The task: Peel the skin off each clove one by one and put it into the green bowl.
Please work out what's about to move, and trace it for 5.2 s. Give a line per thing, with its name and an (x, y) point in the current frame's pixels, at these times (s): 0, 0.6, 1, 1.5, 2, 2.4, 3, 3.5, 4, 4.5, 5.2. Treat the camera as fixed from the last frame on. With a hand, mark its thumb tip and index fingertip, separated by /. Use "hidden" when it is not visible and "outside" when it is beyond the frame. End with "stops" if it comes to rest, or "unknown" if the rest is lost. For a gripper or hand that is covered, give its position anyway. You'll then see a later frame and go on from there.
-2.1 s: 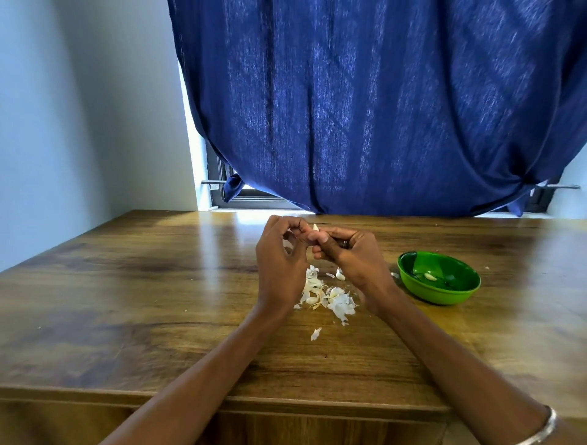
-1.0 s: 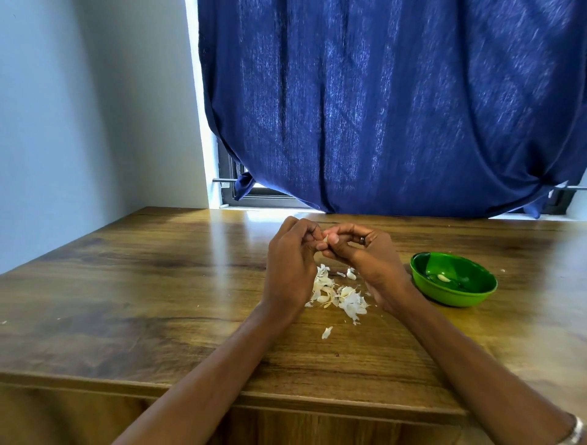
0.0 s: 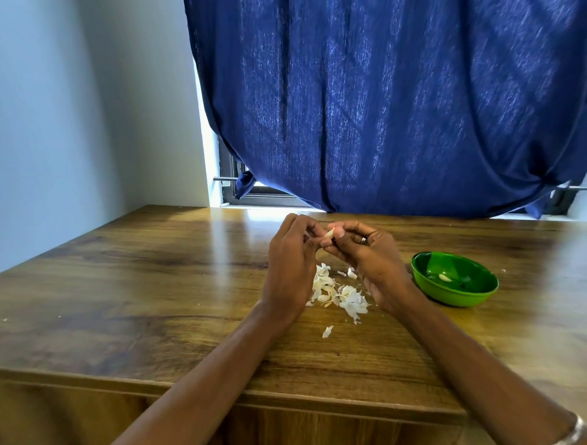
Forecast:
garlic clove: (329, 234) (326, 235) (328, 236) (335, 227) (328, 228) (333, 233) (337, 243) (338, 251) (336, 250) (333, 246) (334, 234)
left hand: (323, 233)/(326, 231) (308, 235)/(324, 232) (310, 236)/(323, 233) (312, 232)/(324, 224) (331, 230)/(326, 222) (335, 232)/(326, 216) (342, 249)/(338, 231) (338, 260)/(333, 239) (337, 253)/(333, 239) (333, 245)/(330, 240) (331, 234)/(321, 212)
right hand: (336, 234)/(330, 226) (330, 236)/(325, 233) (332, 236)/(327, 235) (341, 224)/(328, 219) (333, 227)/(320, 229) (333, 238)/(325, 243) (339, 255)/(331, 257) (336, 263)/(328, 262) (336, 259)/(329, 259) (336, 253)/(327, 253) (342, 237)/(330, 231)

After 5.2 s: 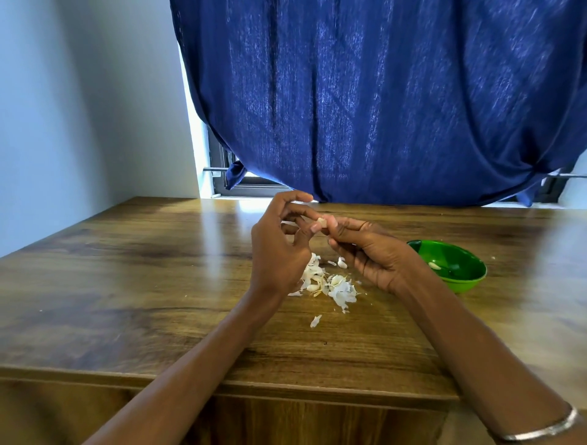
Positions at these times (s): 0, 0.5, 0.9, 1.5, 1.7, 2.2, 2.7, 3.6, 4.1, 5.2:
left hand: (320, 223)/(309, 200) (313, 220)/(305, 205) (310, 221)/(313, 215) (323, 224)/(314, 222) (322, 227)/(312, 223) (319, 227)/(309, 222) (310, 217)/(318, 217) (306, 218)/(290, 208) (297, 225)/(311, 220) (315, 227)/(312, 228)
right hand: (330, 226)/(318, 220) (327, 230)/(317, 215) (326, 236)/(318, 218) (318, 232)/(318, 220) (318, 233)/(318, 222) (315, 234)/(317, 223) (325, 224)/(323, 213) (321, 227)/(318, 218) (325, 228)/(315, 220) (321, 235)/(311, 228)

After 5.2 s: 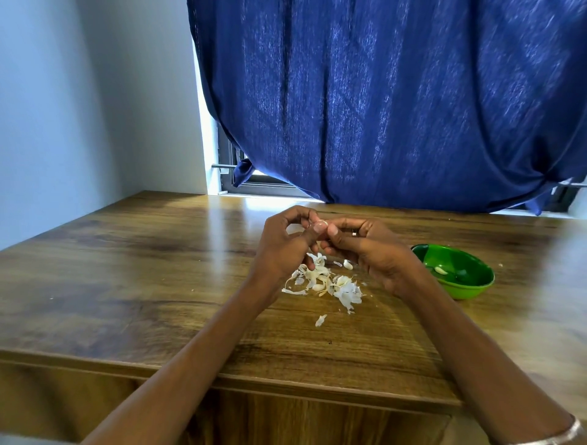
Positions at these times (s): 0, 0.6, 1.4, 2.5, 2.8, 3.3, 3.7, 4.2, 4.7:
left hand: (323, 227)/(320, 227) (318, 220)/(318, 220) (311, 222)/(318, 223) (312, 231)/(318, 237) (318, 243)/(320, 240) (308, 238)/(318, 234) (302, 241)/(315, 235) (304, 223)/(313, 216) (321, 222)/(319, 211)
right hand: (329, 235)/(319, 228) (319, 230)/(320, 226) (323, 229)/(326, 230) (324, 235)/(313, 239) (329, 236)/(316, 234) (335, 241)/(327, 239) (338, 240)/(328, 234) (340, 228)/(328, 230) (328, 223)/(321, 217)

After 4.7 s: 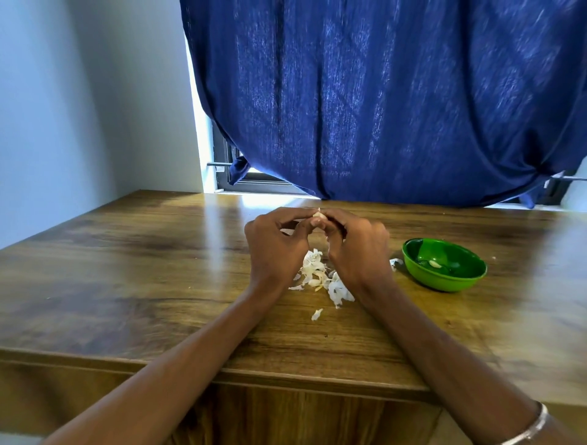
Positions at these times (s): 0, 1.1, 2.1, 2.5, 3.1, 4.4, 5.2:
garlic clove: (319, 216) (318, 209) (336, 200) (341, 198) (328, 207) (314, 212) (313, 208)
left hand: (316, 218)/(314, 206) (309, 211)/(308, 205) (313, 213)/(313, 208) (321, 223)/(323, 215) (316, 211)/(313, 200) (300, 212)/(301, 205) (296, 214)/(300, 204)
right hand: (323, 219)/(316, 213) (319, 217)/(317, 209) (335, 204)/(328, 199) (340, 202)/(330, 193) (326, 214)/(323, 203) (317, 219)/(313, 211) (318, 218)/(312, 210)

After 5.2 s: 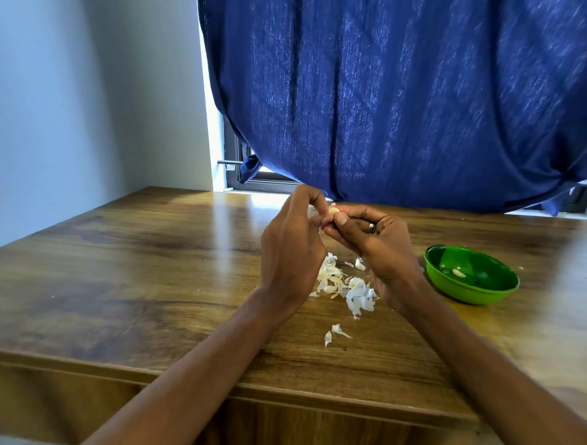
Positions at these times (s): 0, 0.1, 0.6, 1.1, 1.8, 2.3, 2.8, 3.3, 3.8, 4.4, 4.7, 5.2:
left hand: (314, 215)/(319, 205) (317, 215)/(319, 200) (317, 212)/(314, 201) (312, 216)/(319, 200) (326, 213)/(319, 190) (322, 214)/(317, 203) (324, 207)/(324, 197) (330, 215)/(322, 197) (326, 210)/(327, 199) (330, 209)/(328, 203) (325, 213)/(325, 207) (324, 211)/(323, 208)
right hand: (339, 220)/(332, 212) (338, 219)/(333, 210) (338, 219)/(329, 205) (339, 217)/(331, 207) (341, 213)/(337, 202) (340, 213)/(338, 206) (340, 216)/(335, 203) (340, 218)/(337, 207) (344, 213)/(342, 206) (348, 213)/(337, 205) (347, 213)/(336, 207) (347, 213)/(341, 204)

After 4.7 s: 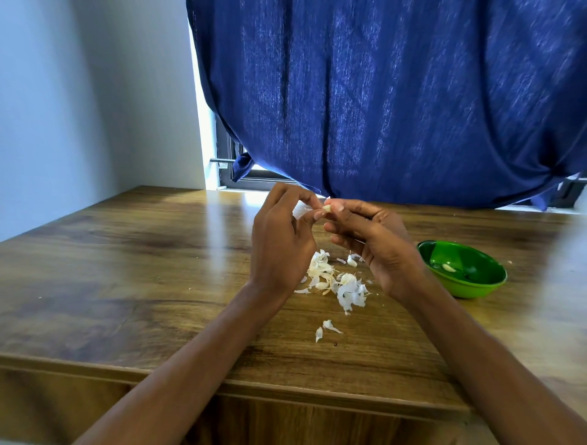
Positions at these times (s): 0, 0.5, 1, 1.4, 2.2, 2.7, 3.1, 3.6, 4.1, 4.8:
garlic clove: (327, 208) (329, 206) (328, 213) (328, 217) (331, 218) (331, 217) (338, 210) (351, 195) (348, 197) (334, 209)
left hand: (315, 210)/(315, 204) (314, 208)/(313, 205) (322, 207)/(323, 197) (319, 211)/(319, 209) (328, 213)/(329, 206) (314, 214)/(317, 212) (316, 215)/(321, 212) (324, 222)/(332, 207) (334, 221)/(333, 220) (328, 212)/(317, 196)
right hand: (337, 209)/(326, 204) (337, 210)/(331, 200) (331, 213)/(330, 207) (333, 215)/(332, 208) (332, 218)/(331, 211) (337, 213)/(335, 206) (345, 206)/(342, 200) (359, 196)/(348, 187) (358, 199)/(347, 192) (337, 210)/(331, 198)

